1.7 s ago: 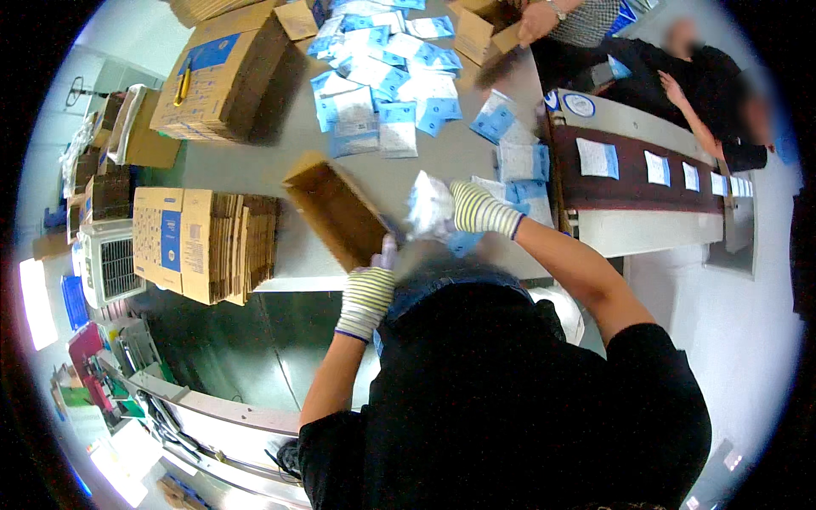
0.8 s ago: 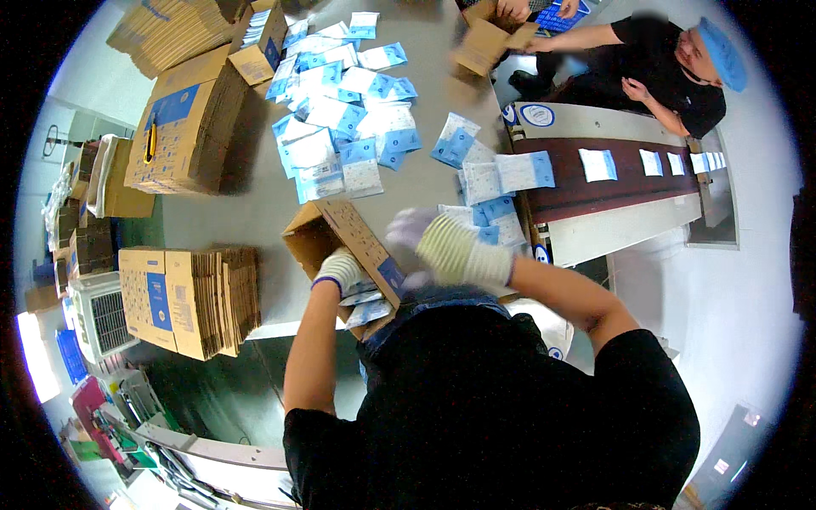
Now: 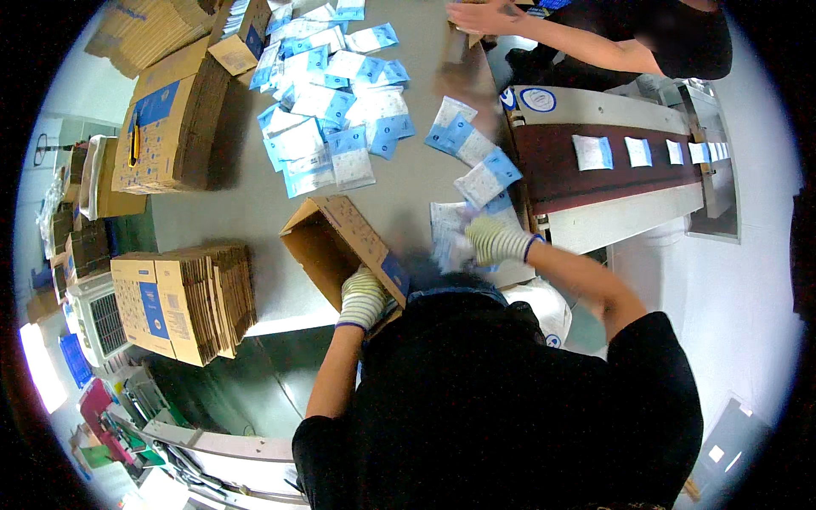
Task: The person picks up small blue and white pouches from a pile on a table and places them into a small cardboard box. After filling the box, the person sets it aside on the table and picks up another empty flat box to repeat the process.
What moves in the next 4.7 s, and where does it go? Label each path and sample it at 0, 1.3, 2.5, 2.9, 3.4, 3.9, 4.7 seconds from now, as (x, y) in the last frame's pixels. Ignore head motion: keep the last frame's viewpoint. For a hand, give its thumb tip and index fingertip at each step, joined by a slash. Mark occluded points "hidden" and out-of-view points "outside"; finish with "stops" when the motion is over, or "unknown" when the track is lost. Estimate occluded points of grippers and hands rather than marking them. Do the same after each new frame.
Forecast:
small cardboard box with blue label: (344, 255) (368, 261) (346, 262) (346, 266) (345, 267) (349, 263) (369, 257)
bunch of blue and white pouches: (454, 242) (367, 266) (371, 288) (368, 298) (368, 298) (376, 296) hidden
bunch of blue and white pouches: hidden hidden (447, 217) (499, 271) (468, 239) (414, 223) (333, 251)
left hand: (392, 283)/(380, 276) (359, 223)/(356, 222) (372, 256)/(362, 251) (367, 258)/(357, 252) (370, 257)/(363, 253) (377, 263)/(367, 254) (386, 251)/(379, 239)
right hand: (469, 249)/(463, 228) (381, 262)/(367, 233) (459, 210)/(456, 196) (502, 287)/(499, 253) (472, 255)/(472, 218) (427, 247)/(418, 216) (358, 247)/(341, 212)

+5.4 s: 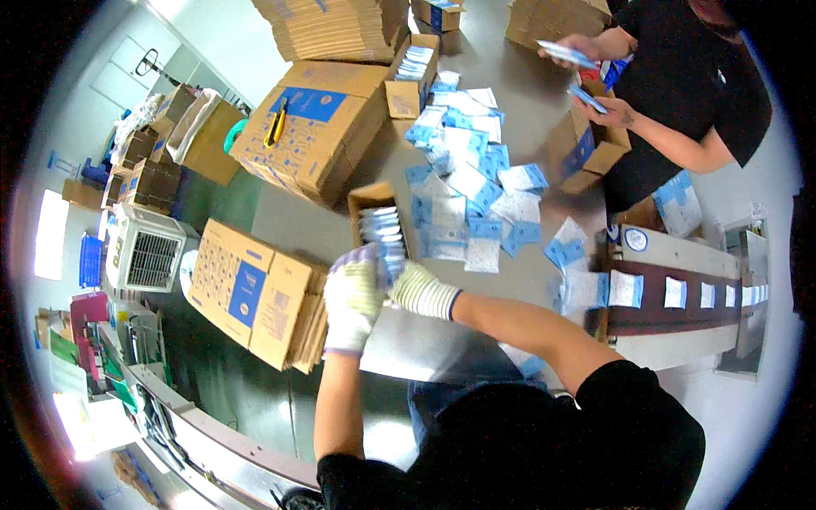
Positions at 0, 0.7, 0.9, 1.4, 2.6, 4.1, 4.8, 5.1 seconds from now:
small cardboard box with blue label: (380, 232) (411, 75) stops
small cardboard box with blue label: (249, 293) (246, 285) (233, 302) (448, 323) (435, 308) (388, 295) (416, 314) (431, 339)
left hand: (379, 271)/(372, 255) (311, 309)/(307, 283) (270, 336)/(260, 309) (365, 353)/(364, 344) (430, 350)/(425, 334) (409, 365)/(406, 361) (431, 380)/(429, 377) (451, 402)/(455, 392)
right hand: (398, 301)/(406, 295) (431, 269)/(415, 248) (446, 265)/(441, 240) (479, 258)/(482, 251) (465, 341)/(468, 313) (510, 300)/(500, 281) (510, 317)/(514, 279) (450, 319)/(448, 332)

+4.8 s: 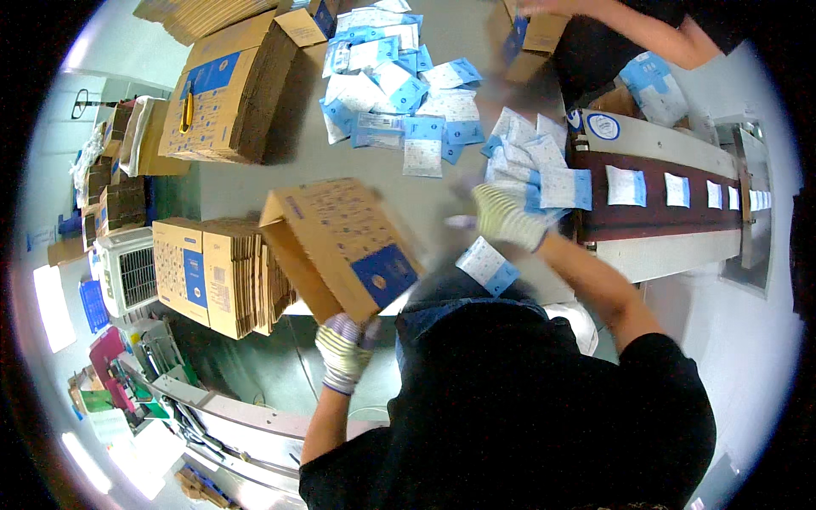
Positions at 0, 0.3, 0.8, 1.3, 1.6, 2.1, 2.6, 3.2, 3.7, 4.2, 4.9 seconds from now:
small cardboard box with blue label: (342, 249) (378, 269) (390, 247) (357, 241) (354, 241) (357, 234) (355, 235) (353, 233) (352, 235) (372, 239) (372, 253)
heap of blue and white pouches: (523, 163) (523, 163) (518, 165) (469, 137) (461, 147) stops
bunch of blue and white pouches: hidden hidden hidden hidden hidden (545, 190) (512, 191) (467, 274) (541, 194) (477, 264) (376, 278)
left hand: (376, 317)/(371, 314) (413, 335)/(416, 323) (428, 311)/(427, 306) (399, 303)/(390, 298) (398, 300)/(390, 294) (399, 294)/(388, 289) (400, 291)/(388, 285) (400, 287)/(389, 284) (397, 288)/(389, 281) (422, 295)/(416, 285) (371, 256)/(366, 249)
right hand: (463, 231)/(462, 186) (400, 243)/(407, 256) (562, 221)/(547, 175) (441, 194)/(455, 147) (471, 176)/(467, 152) (562, 165)/(559, 144) (516, 201)/(525, 186) (476, 289)/(485, 267) (549, 208)/(550, 185) (493, 279)/(486, 255) (385, 280)/(373, 262)

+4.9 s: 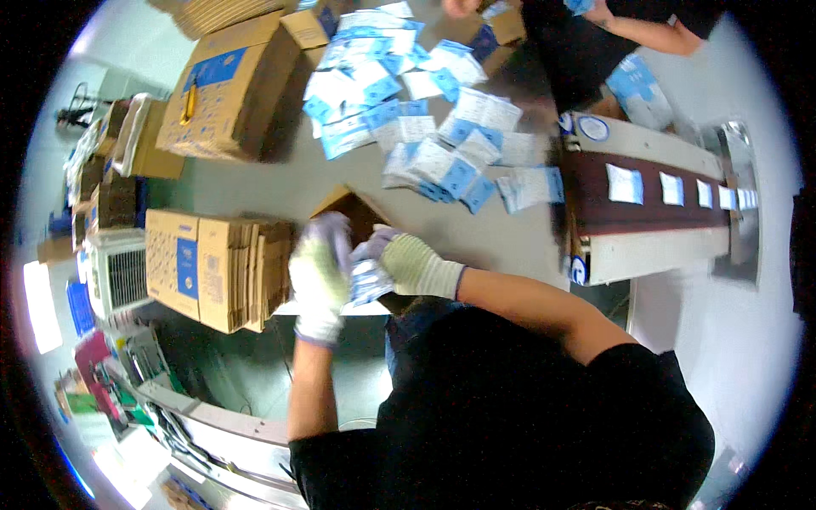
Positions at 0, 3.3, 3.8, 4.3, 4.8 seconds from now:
small cardboard box with blue label: (363, 249) (386, 267) (382, 261) stops
bunch of blue and white pouches: (369, 274) (413, 294) (417, 303) stops
bunch of blue and white pouches: hidden (529, 183) (529, 183) (527, 197) (502, 219)
left hand: (363, 251)/(357, 245) (381, 222)/(395, 227) (415, 261)/(399, 245) stops
right hand: (376, 279)/(363, 261) (440, 275)/(427, 227) (609, 177)/(607, 157) (531, 209)/(530, 195) (492, 236)/(485, 227)

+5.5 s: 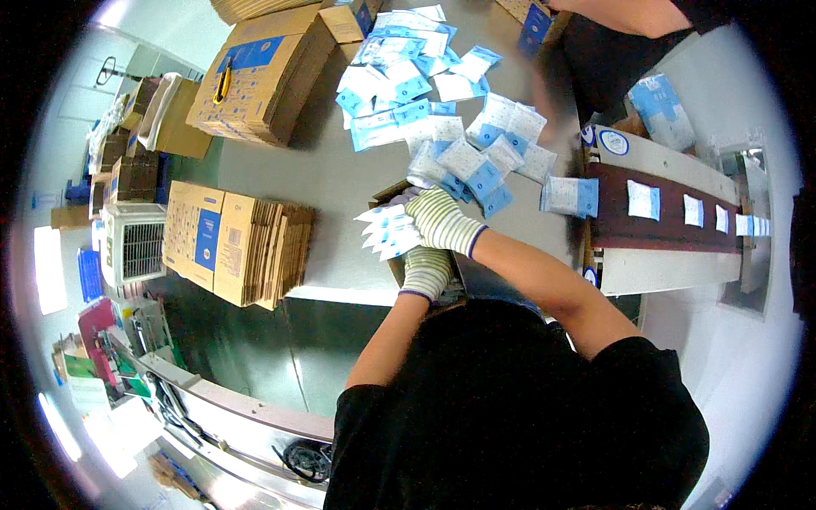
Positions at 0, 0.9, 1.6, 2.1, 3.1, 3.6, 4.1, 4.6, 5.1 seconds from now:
small cardboard box with blue label: (418, 249) (317, 88) (360, 3) stops
small cardboard box with blue label: (208, 240) (202, 222) (198, 211) (387, 244) (396, 258) (415, 255) (400, 241) (387, 223) (397, 216)
bunch of blue and white pouches: (390, 229) (316, 64) hidden hidden hidden hidden hidden hidden hidden
bunch of blue and white pouches: hidden hidden hidden (559, 194) (559, 194) (559, 194) (544, 201) (478, 223) (402, 249)
left hand: (450, 247)/(443, 232) (269, 212)/(251, 184) (232, 265)/(231, 252) (314, 275)/(311, 279) (413, 282)/(393, 255) (362, 309)/(355, 293) (401, 307)/(402, 303) (417, 282)/(418, 261) (424, 264)/(426, 252)
right hand: (422, 227)/(415, 208) (330, 135)/(340, 127) (384, 136)/(379, 113) (434, 195)/(442, 181) (423, 223)/(429, 197) (415, 281)/(412, 274) (563, 219)/(550, 187) (485, 241)/(484, 222) (423, 266)/(413, 235)

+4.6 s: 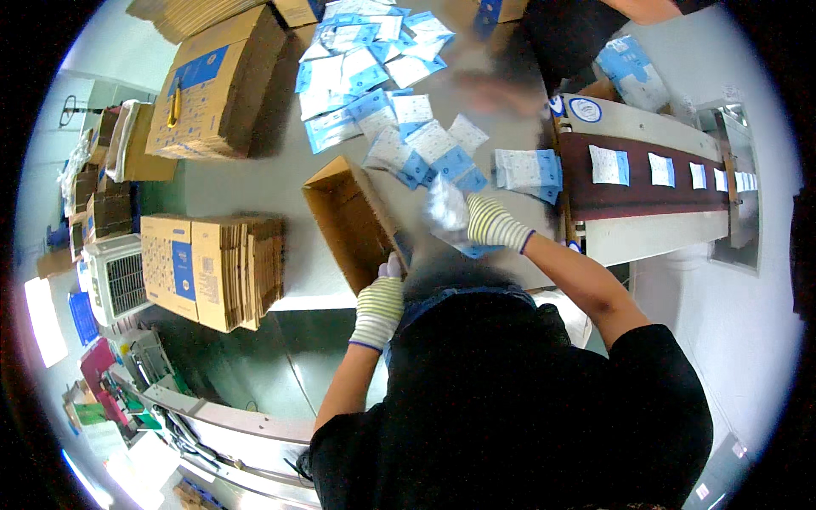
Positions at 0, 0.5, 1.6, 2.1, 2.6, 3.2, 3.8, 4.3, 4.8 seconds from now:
small cardboard box with blue label: (354, 227) (362, 222) (375, 250) (375, 252) (376, 253) (400, 235) (392, 249) (371, 259) (386, 254)
bunch of blue and white pouches: (450, 213) (373, 253) hidden hidden hidden hidden (416, 297) (406, 301) hidden
bunch of blue and white pouches: (528, 172) (528, 172) (489, 245) (483, 251) (448, 225) (394, 249) (416, 279) (403, 287) hidden
bunch of blue and white pouches: hidden hidden hidden hidden (525, 180) (525, 180) (525, 180) (513, 190) (396, 222)
left hand: (394, 283)/(393, 261) (396, 268)/(397, 254) (421, 277)/(414, 271) (421, 276)/(414, 271) (427, 281)/(421, 272) (434, 279)/(430, 272) (414, 249)/(407, 248) (398, 262)/(392, 255) (422, 255)/(413, 235)
right hand: (459, 231)/(456, 211) (398, 266)/(384, 236) (497, 264)/(500, 231) (497, 275)/(496, 256) (451, 261)/(455, 229) (416, 253)/(412, 226) (538, 143)/(536, 124) (522, 193)/(527, 178) (414, 238)/(404, 206)

